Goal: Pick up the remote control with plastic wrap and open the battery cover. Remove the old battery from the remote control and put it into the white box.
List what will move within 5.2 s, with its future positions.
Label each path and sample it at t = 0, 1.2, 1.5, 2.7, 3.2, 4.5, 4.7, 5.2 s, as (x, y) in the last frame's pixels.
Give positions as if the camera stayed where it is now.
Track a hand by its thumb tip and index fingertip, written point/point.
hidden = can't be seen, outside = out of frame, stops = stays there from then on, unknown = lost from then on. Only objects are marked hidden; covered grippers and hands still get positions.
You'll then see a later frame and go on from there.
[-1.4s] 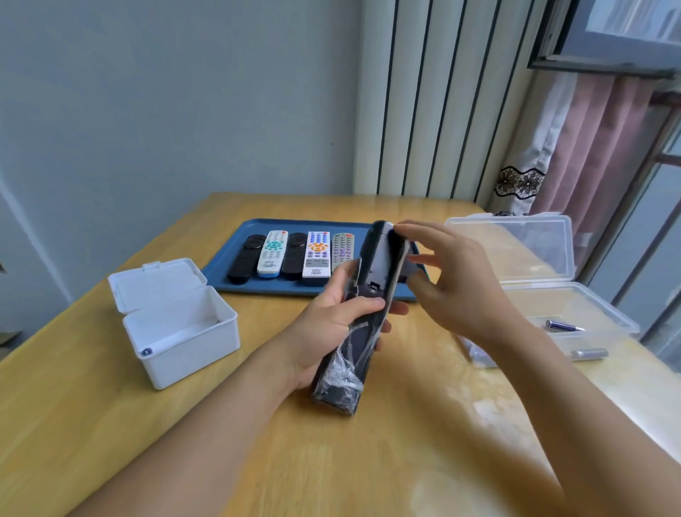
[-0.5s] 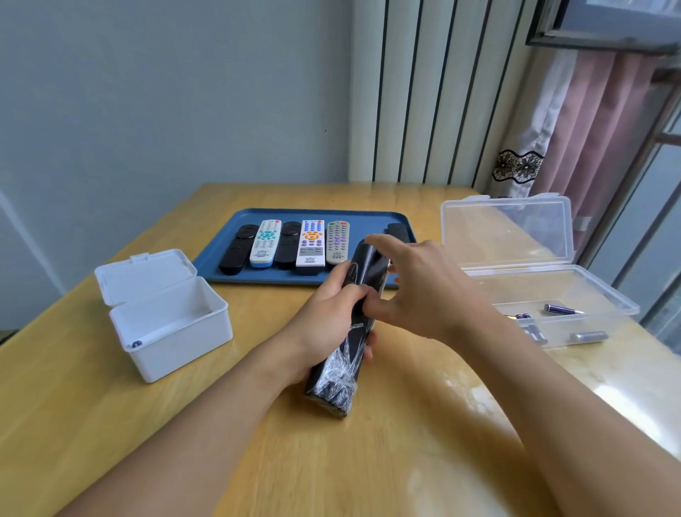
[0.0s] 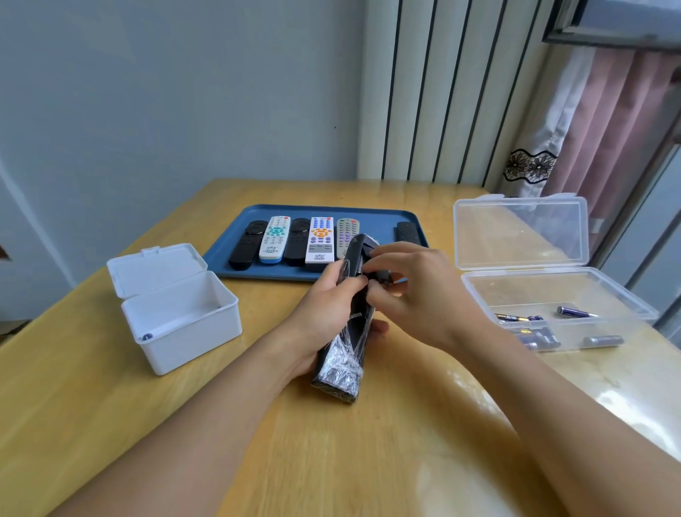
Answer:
black battery cover: (379, 276) (388, 339) stops
left hand: (367, 275)/(378, 263) (364, 269)/(396, 275) (366, 270)/(391, 274) (381, 276)/(387, 265) (376, 275)/(382, 266) (388, 303)/(382, 277) (389, 305)/(381, 277) (394, 302)/(386, 275)
right hand: (373, 282)/(362, 275) (379, 273)/(389, 255) (381, 271)/(391, 267) (383, 240)/(383, 257) (386, 245)/(379, 255) (369, 276)/(374, 259) (372, 276)/(379, 265) (380, 271)/(384, 261)

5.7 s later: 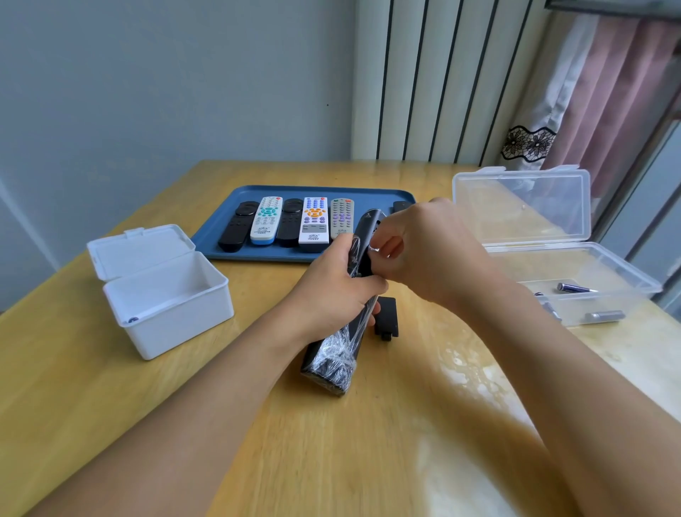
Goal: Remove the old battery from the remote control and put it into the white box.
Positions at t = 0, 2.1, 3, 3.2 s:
black remote in plastic wrap: (349, 304) (330, 296) (344, 285) (346, 285)
left hand: (384, 282)/(377, 257) (290, 279)/(282, 264) (358, 263)/(375, 218) (362, 264)/(379, 220)
right hand: (371, 252)/(371, 251) (204, 261)/(192, 264) (385, 224)/(384, 216) (389, 220)/(386, 214)

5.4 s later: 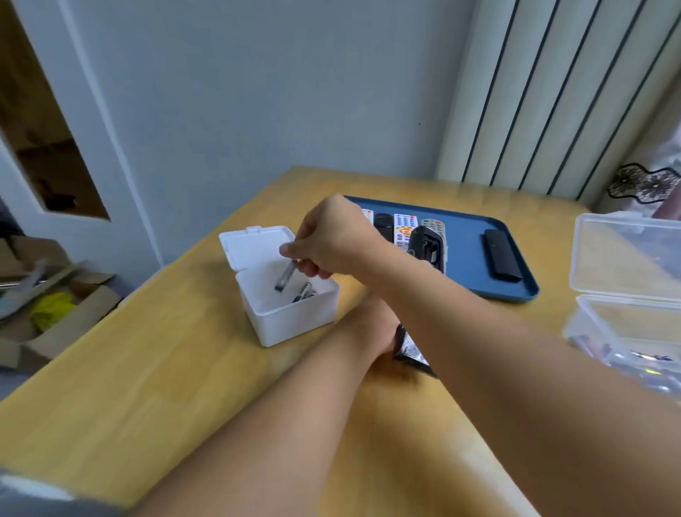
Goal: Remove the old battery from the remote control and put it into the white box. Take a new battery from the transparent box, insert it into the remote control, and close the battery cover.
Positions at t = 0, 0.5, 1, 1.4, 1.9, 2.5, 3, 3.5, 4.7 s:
black remote in plastic wrap: hidden (456, 316) (498, 333) (502, 331) (503, 329) (505, 330) (506, 330) (518, 338) (527, 347)
silver and black battery: (285, 276) (284, 294) stops
black and gold battery: (661, 356) (661, 356) (661, 356) (661, 356) (641, 348) (650, 349) (639, 341) (604, 281) (588, 289)
black and gold battery: hidden hidden hidden hidden (647, 341) (657, 342) (654, 336) (635, 264) hidden
right hand: (288, 246)/(305, 258) (548, 260)/(574, 286) (652, 352)/(629, 340) (632, 351)/(623, 351) (624, 353)/(614, 344) (616, 353)/(625, 341) (627, 345)/(626, 342) (599, 275)/(581, 292) (544, 295)/(539, 273)

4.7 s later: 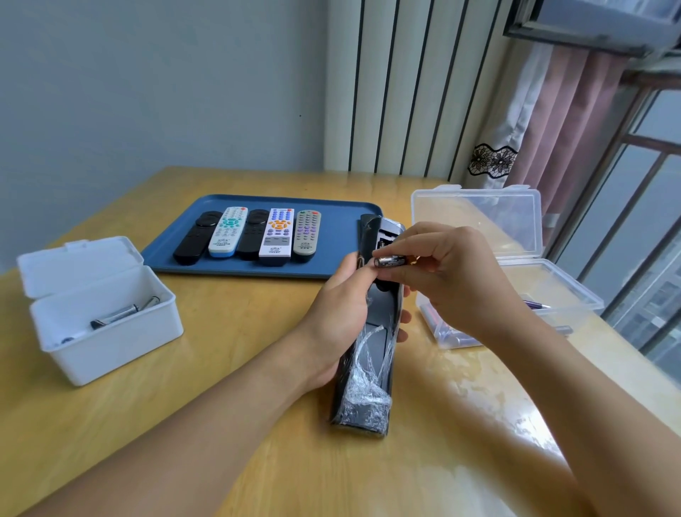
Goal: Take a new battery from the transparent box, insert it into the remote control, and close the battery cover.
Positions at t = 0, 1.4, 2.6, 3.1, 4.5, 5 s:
black remote in plastic wrap: (370, 325) (371, 325) (352, 307) (362, 310) (354, 332) (330, 320)
black and gold battery: (389, 261) (379, 251) (358, 235) (371, 242) (361, 264) (335, 250)
black and gold battery: hidden (411, 232) (405, 221) (394, 235) (372, 258) (346, 250)
left hand: (380, 260)/(395, 266) (384, 260)/(396, 272) (359, 246)/(371, 251) (362, 245)/(383, 255) (376, 267)/(376, 276) (348, 261)/(353, 263)
right hand: (378, 272)/(371, 252) (402, 241)/(405, 256) (414, 235)/(397, 225) (411, 232)/(405, 218) (369, 258)/(372, 279) (347, 269)/(346, 243)

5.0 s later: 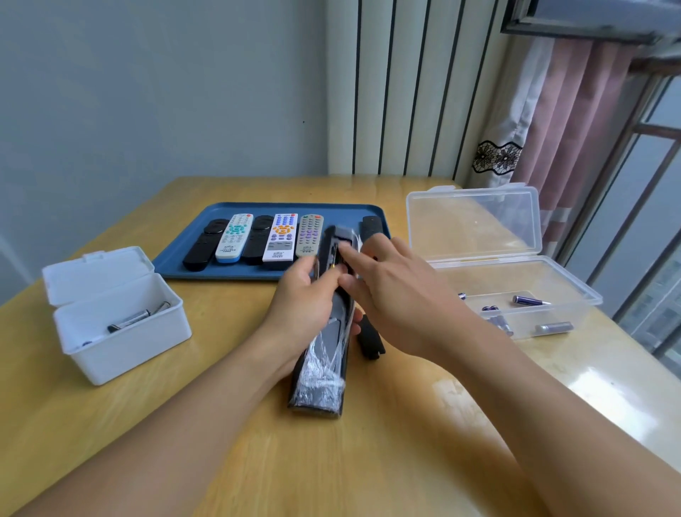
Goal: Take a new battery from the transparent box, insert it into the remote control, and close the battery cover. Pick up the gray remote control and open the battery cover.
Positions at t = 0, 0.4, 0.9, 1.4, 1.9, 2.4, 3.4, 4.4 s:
black remote in plastic wrap: (329, 321) (299, 312) (306, 319) (311, 303) (320, 312) (317, 308) (316, 208) (312, 231)
black battery cover: (369, 339) (369, 339) (348, 338) (308, 260) (330, 251) (325, 247) hidden hidden
black and gold battery: (332, 254) (311, 250) (320, 257) (329, 236) hidden hidden hidden hidden
black and gold battery: (342, 254) (320, 249) (328, 257) (336, 235) hidden hidden hidden hidden
left hand: (345, 264)/(350, 265) (322, 258)/(325, 263) (329, 265)/(334, 269) (311, 244)/(341, 261) (333, 247)/(353, 250) (340, 244)/(355, 252) (354, 240)/(343, 219) (306, 262)/(304, 249)
right hand: (342, 272)/(342, 247) (351, 364)/(342, 325) (352, 357)/(346, 330) (342, 273)/(341, 256) (343, 266)/(349, 257) (349, 267)/(332, 252) (393, 203)/(398, 187) (349, 264)/(346, 253)

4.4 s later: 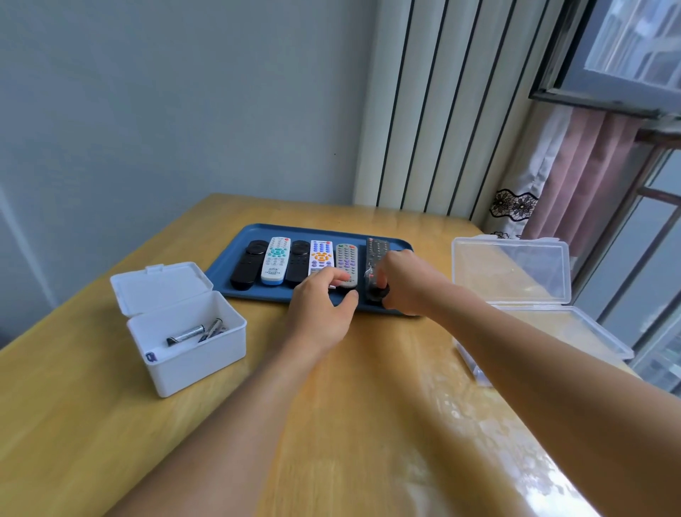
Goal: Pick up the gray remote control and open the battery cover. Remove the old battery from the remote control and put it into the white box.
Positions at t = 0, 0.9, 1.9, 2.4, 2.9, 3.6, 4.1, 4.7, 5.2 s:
black remote in plastic wrap: (377, 267) (392, 270) (392, 270) (392, 270) (392, 270) (392, 270) (392, 270) (392, 270) hidden
gray remote with dark back: (346, 263) (341, 263) (381, 301) (398, 315) (397, 332) (373, 331) (387, 335) (386, 339) (341, 336)
dark battery cover with label: hidden hidden (390, 269) (403, 282) (409, 302) (409, 341) (399, 363) stops
blue and silver battery: hidden hidden hidden hidden hidden (383, 299) (393, 312) (400, 310) (308, 289)
left hand: (352, 291)/(350, 279) (357, 309)/(335, 272) (395, 296)/(394, 271) (408, 343)/(428, 281) (401, 359)/(426, 309) (386, 316)/(400, 308) (400, 299)/(415, 311) (405, 315)/(415, 308) (346, 299)/(360, 308)
right hand: (388, 296)/(384, 285) (345, 267)/(348, 259) (422, 296)/(408, 251) (401, 310)/(418, 247) (408, 325)/(405, 285) (401, 326)/(414, 338) (404, 304)/(406, 298) (415, 295)/(416, 304) (311, 267)/(323, 271)

